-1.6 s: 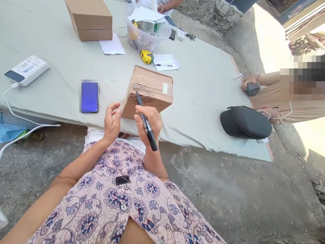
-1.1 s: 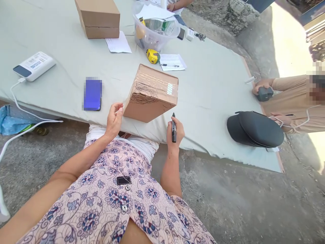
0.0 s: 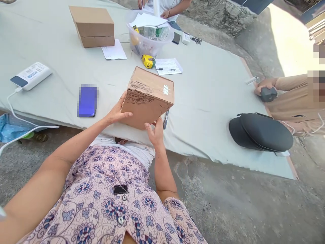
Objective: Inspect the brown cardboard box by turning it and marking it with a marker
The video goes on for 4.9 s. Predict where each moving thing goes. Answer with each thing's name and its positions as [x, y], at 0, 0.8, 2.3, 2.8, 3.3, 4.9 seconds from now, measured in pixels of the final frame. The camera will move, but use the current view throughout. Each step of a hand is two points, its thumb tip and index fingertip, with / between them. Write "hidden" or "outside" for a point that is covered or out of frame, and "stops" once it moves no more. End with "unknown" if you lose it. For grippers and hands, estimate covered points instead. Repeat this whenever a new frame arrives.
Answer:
brown cardboard box with marker scribbles: [147, 98] [146, 95] [138, 90] [138, 90] [138, 90] [143, 89]
smartphone with blue-purple screen: [88, 101] [88, 101] hidden [105, 108] [128, 113] [80, 102]
left hand: [133, 115]/[131, 90] [135, 108]/[131, 87] unknown
right hand: [148, 123]/[155, 109] [149, 113]/[154, 103] [153, 118]/[162, 111] [132, 128]/[131, 121] [124, 138]/[127, 126] [143, 118]/[148, 111]

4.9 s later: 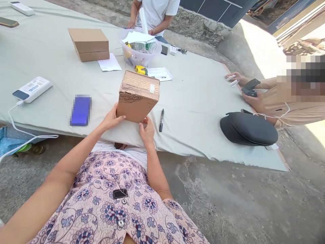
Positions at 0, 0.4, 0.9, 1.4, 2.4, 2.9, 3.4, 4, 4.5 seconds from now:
brown cardboard box with marker scribbles: [138, 96] [131, 99] [132, 98] [132, 98] [130, 105] [130, 104] [134, 101] [134, 103] [124, 96]
right hand: [140, 123]/[144, 116] [149, 124]/[154, 117] [147, 125]/[153, 117] [145, 124]/[153, 115] [146, 124]/[148, 117] [145, 115]/[159, 106] [138, 105]/[152, 96] [153, 114]/[152, 107] [148, 114]/[145, 109]

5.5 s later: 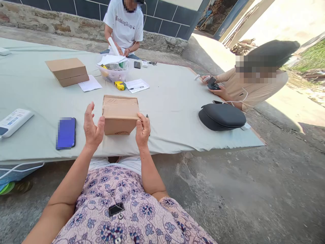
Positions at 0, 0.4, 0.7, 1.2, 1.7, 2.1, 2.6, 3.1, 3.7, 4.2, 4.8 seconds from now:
brown cardboard box with marker scribbles: [120, 115] [121, 114] [121, 116] [119, 121] [120, 118] [117, 117] [116, 111] [110, 110] [109, 115] [115, 115] [115, 118]
left hand: [103, 118]/[95, 103] [113, 116]/[113, 112] [111, 116]/[113, 112] [106, 122]/[108, 114] [110, 131]/[100, 117] [108, 127]/[103, 114] [108, 131]/[110, 126] [109, 132]/[111, 130] [113, 134]/[113, 135] [110, 132]/[103, 123] [109, 133]/[101, 125]
right hand: [139, 121]/[136, 114] [138, 123]/[135, 116] [136, 124]/[134, 120] [132, 139]/[131, 120] [128, 127]/[132, 116] [133, 124]/[131, 119] [127, 131]/[126, 128] [129, 130]/[128, 129] [125, 130]/[121, 126] [115, 137]/[110, 131] [121, 131]/[130, 122]

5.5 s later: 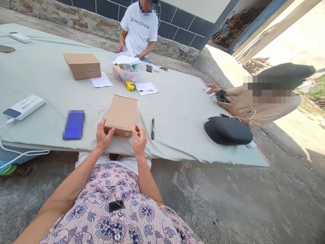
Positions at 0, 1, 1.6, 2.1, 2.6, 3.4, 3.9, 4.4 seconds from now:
brown cardboard box with marker scribbles: [121, 116] [120, 112] [123, 111] [125, 117] [128, 120] [130, 126] [126, 120] [127, 117]
left hand: [113, 128]/[106, 118] [104, 125]/[103, 118] [105, 125]/[105, 120] [104, 125]/[106, 129] [105, 126]/[109, 127] [104, 124]/[106, 129] [99, 122]/[103, 127] [100, 123]/[104, 123]
right hand: [133, 130]/[135, 124] [136, 130]/[134, 126] [136, 130]/[138, 124] [124, 136]/[133, 124] [122, 139]/[140, 123] [154, 129]/[156, 125] [147, 130]/[145, 126] [150, 130]/[149, 125]

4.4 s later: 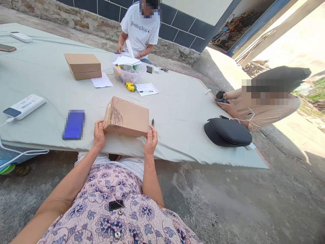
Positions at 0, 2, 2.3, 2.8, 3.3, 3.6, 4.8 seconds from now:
brown cardboard box with marker scribbles: [126, 117] [123, 118] [126, 118] [126, 118] [127, 116] [128, 115] [119, 124]
right hand: [149, 130]/[148, 126] [132, 134]/[142, 126] [127, 134]/[144, 127] [128, 134]/[143, 128] [133, 132]/[143, 126] [136, 133]/[144, 127] [136, 137]/[133, 138]

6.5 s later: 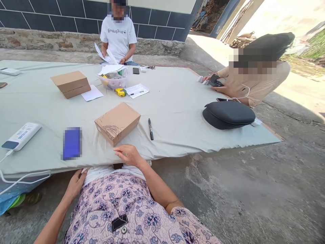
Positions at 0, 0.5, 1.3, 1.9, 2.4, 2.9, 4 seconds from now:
brown cardboard box with marker scribbles: [117, 123] [117, 124] [120, 116] [120, 118] [122, 118] [122, 119] [126, 118]
left hand: [86, 171]/[88, 169] [106, 160]/[107, 159] [109, 127]/[102, 121] [98, 120]/[102, 116] [100, 122]/[102, 117] [101, 122]/[103, 117] [104, 121]/[105, 116]
right hand: [115, 153]/[113, 152] [139, 124]/[141, 116] [138, 129]/[137, 121] [137, 130]/[136, 124] [138, 130]/[137, 126] [139, 131]/[137, 127] [138, 131]/[140, 129]

